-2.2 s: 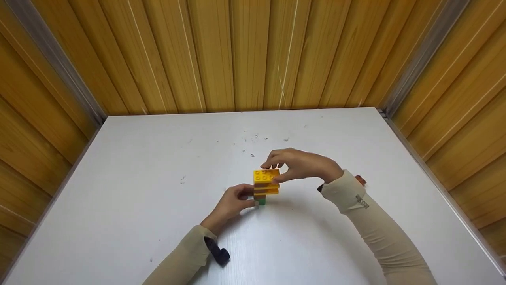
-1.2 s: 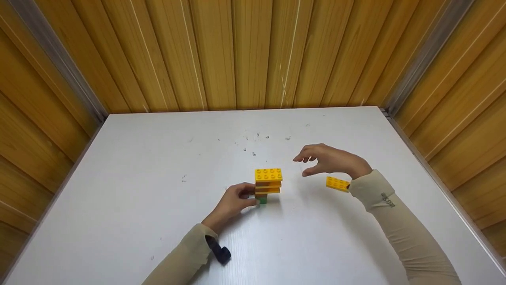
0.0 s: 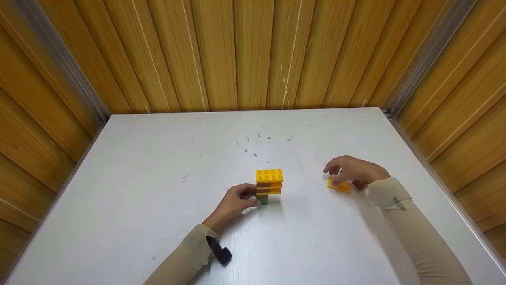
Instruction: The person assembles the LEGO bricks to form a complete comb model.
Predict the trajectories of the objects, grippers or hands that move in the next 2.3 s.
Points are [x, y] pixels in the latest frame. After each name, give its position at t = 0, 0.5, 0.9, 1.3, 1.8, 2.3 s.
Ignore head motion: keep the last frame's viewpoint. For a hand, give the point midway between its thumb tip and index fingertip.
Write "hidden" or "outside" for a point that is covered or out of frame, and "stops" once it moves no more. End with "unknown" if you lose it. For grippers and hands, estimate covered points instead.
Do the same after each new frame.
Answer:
yellow flat LEGO plate: [339, 185] [339, 185] [338, 185] [336, 182] [329, 180] [322, 176]

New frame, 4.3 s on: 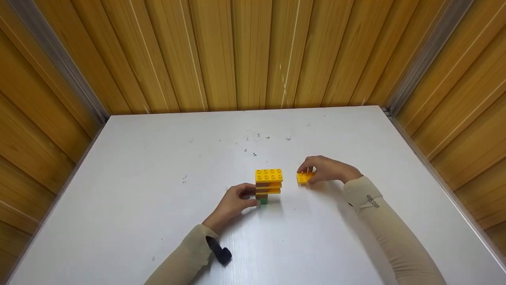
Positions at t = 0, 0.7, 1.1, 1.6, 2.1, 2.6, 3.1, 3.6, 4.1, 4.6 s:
brown square LEGO brick: hidden [361, 182] [361, 182] [361, 182] [361, 182] [359, 181] [356, 179] [345, 172] [329, 165] [311, 159]
right hand: [308, 182] [308, 185] [311, 181] [330, 177] [351, 177] [361, 182] [359, 183] [348, 177] [332, 170] [313, 163]

